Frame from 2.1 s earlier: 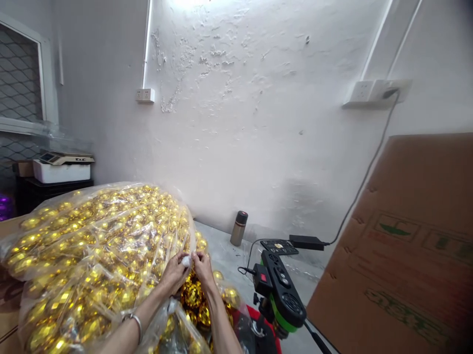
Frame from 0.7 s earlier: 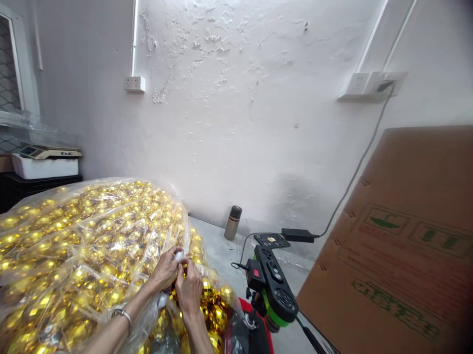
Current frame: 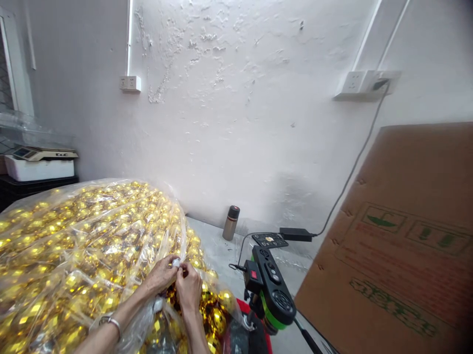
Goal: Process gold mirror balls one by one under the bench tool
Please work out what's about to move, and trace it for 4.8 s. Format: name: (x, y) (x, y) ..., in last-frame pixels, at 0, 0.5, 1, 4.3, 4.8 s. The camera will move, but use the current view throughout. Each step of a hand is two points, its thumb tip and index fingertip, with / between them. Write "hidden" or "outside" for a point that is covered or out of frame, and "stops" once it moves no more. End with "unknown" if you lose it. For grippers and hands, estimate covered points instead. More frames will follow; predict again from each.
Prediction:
right hand: (183, 269)/(177, 268) (182, 268)/(177, 263) (182, 263)/(177, 262) (186, 262)/(182, 265) (183, 255)/(181, 263)

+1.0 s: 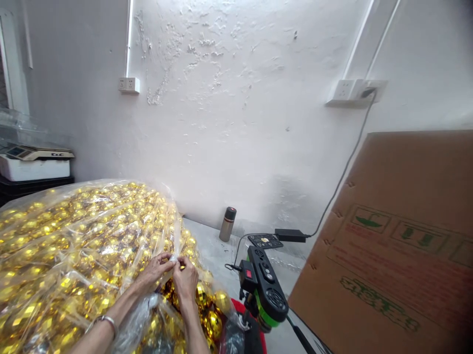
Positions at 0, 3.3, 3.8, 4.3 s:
right hand: (179, 263)/(174, 262) (183, 262)/(178, 266) (180, 255)/(178, 263) (181, 253)/(182, 262)

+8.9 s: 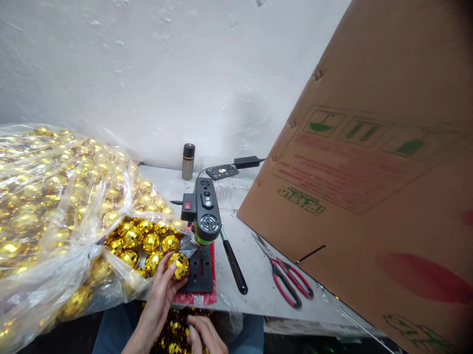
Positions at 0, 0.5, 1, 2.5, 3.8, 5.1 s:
black-handled drill press lever: (234, 264) (234, 264) (234, 264) (229, 281) (227, 280) (237, 265)
gold mirror ball: (178, 265) (190, 259) (198, 259) (201, 262) (200, 260) hidden
gold mirror ball: (154, 264) (154, 264) (154, 264) (154, 264) (154, 264) (182, 261)
left hand: (173, 260)/(173, 252) (193, 263)/(186, 247) (199, 266)/(196, 248) (204, 268)/(201, 251) (202, 267)/(198, 248) (182, 258)/(179, 250)

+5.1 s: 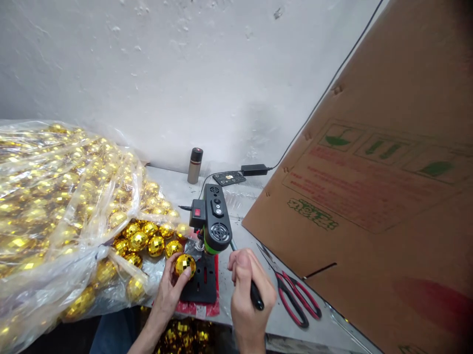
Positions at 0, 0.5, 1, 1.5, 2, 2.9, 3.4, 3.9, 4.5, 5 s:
black-handled drill press lever: (247, 279) (246, 285) (249, 280) (247, 286) (236, 294) (235, 294) (234, 293) (230, 291) (247, 278) (240, 288)
gold mirror ball: (185, 267) (195, 265) (202, 271) (201, 268) (201, 269) (203, 268) (203, 268) (204, 267) (198, 286) hidden
left hand: (186, 264)/(182, 255) (196, 273)/(191, 255) (202, 283)/(199, 260) (204, 276)/(198, 259) (204, 277)/(198, 260) (204, 278)/(199, 260) (204, 278)/(199, 259) (205, 277)/(201, 258) (195, 300)/(196, 274) (178, 250)/(180, 236)
right hand: (239, 254)/(229, 279) (238, 261)/(227, 282) (241, 253)/(231, 279) (239, 261)/(227, 282) (232, 281)/(219, 295) (234, 283)/(220, 298) (234, 280)/(221, 298) (230, 285)/(215, 297) (239, 252)/(230, 278) (235, 266)/(223, 282)

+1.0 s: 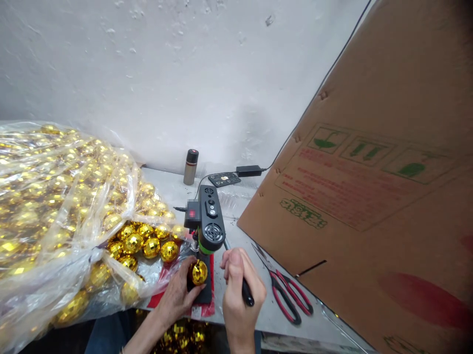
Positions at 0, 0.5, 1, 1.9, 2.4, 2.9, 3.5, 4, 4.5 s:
black-handled drill press lever: (241, 278) (238, 284) (229, 293) (228, 293) (227, 292) (224, 291) (239, 276) (232, 286) (233, 280)
gold mirror ball: (197, 272) (196, 269) (196, 270) (198, 269) (198, 269) (199, 268) (193, 287) hidden hidden
gold mirror ball: (170, 252) (170, 252) (170, 252) (170, 252) (170, 252) (170, 252) (170, 252) (172, 248) (170, 264)
left hand: (197, 284)/(194, 261) (199, 276)/(194, 260) (199, 278)/(193, 261) (199, 279)/(194, 261) (199, 279)/(195, 260) (200, 278)/(196, 259) (190, 302)/(192, 276) (173, 252)/(175, 238) (176, 265)/(170, 250)
right hand: (233, 252)/(223, 278) (231, 261)/(220, 281) (225, 280)/(213, 295) (227, 282)/(214, 297) (227, 279)/(215, 298) (224, 285)/(210, 297) (231, 251)/(223, 277) (227, 265)/(216, 281) (222, 268)/(227, 259)

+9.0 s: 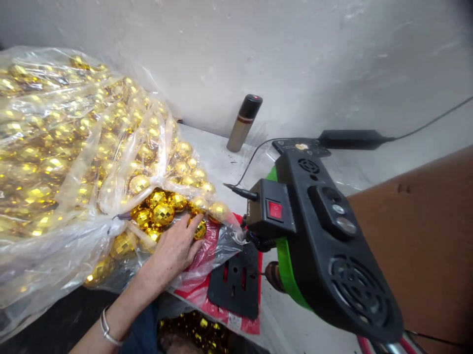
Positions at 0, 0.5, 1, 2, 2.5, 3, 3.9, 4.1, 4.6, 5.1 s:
gold mirror ball: (197, 228) (198, 230) (190, 263) (209, 311) (245, 315) (216, 266) (236, 266) stops
left hand: (197, 239)/(201, 217) (198, 238)/(202, 217) (195, 281)/(197, 240) (220, 307)/(217, 285) outside/(234, 292) (227, 276)/(216, 250) (239, 278)/(237, 254) (237, 277)/(237, 253) (239, 281)/(237, 257) (237, 281)/(238, 252)

